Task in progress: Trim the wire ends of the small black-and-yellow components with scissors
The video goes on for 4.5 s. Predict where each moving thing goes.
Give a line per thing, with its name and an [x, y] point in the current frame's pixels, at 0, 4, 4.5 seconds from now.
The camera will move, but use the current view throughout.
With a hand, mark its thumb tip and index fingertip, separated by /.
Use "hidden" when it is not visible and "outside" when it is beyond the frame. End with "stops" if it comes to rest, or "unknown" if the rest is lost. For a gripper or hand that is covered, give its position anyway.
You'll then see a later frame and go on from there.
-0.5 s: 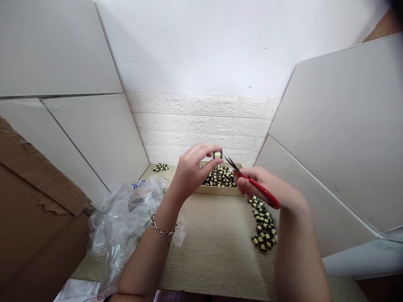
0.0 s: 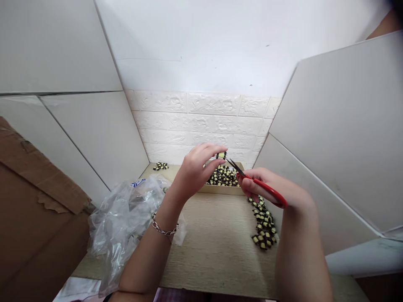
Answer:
red-handled scissors: [251, 180] [286, 153] [250, 155]
small black-and-yellow component: [221, 155] [208, 141] [221, 148]
left hand: [224, 160]/[227, 151] [204, 142]/[207, 136] [223, 151]/[221, 140]
right hand: [238, 187]/[250, 193] [265, 146]/[264, 146] [225, 154]/[235, 152]

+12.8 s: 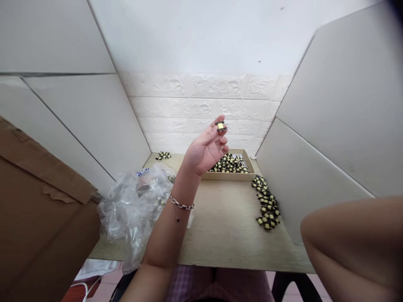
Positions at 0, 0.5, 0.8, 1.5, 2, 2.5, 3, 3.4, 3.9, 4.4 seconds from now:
red-handled scissors: hidden hidden [340, 142] [257, 138] [256, 139] [253, 141] [260, 151] [260, 161] stops
small black-and-yellow component: [221, 128] [229, 131] [227, 132] [235, 135] [235, 137] [235, 138] [228, 125] [233, 127] [236, 130] [235, 131]
left hand: [218, 129]/[224, 115] [227, 132]/[233, 121] [224, 133]/[230, 122] [230, 133]/[237, 129] [230, 131]/[236, 133] [232, 132]/[242, 133] [226, 125]/[228, 118] [229, 125]/[235, 118] [231, 126]/[239, 122] [230, 126]/[238, 124]

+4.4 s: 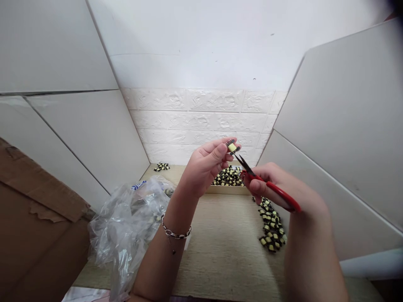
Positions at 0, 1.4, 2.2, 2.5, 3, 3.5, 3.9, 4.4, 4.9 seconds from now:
right hand: [253, 187]/[259, 196] [244, 187]/[259, 196] [246, 183]/[261, 195] [242, 184]/[259, 192] [243, 184]/[259, 193] [244, 184]/[260, 193] [247, 182]/[262, 195] [247, 181]/[263, 197] [246, 186]/[268, 200]

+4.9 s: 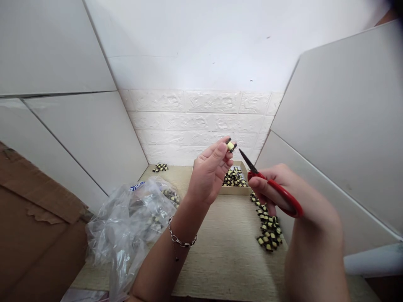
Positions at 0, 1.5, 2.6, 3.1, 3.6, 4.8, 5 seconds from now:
red-handled scissors: [262, 179] [258, 177] [256, 176] [256, 176] [256, 176] [275, 177] [274, 185]
small black-and-yellow component: [230, 146] [230, 145] [229, 146] [229, 146] [230, 146] [241, 147] [238, 147]
left hand: [225, 144]/[230, 138] [224, 143]/[228, 139] [224, 143]/[228, 139] [224, 143]/[228, 139] [224, 143]/[228, 140] [236, 149]/[238, 138] [232, 148]/[236, 139]
right hand: [244, 186]/[265, 200] [242, 183]/[262, 198] [239, 182]/[258, 196] [240, 181]/[258, 197] [238, 182]/[257, 197] [258, 182]/[272, 199] [272, 192]/[277, 205]

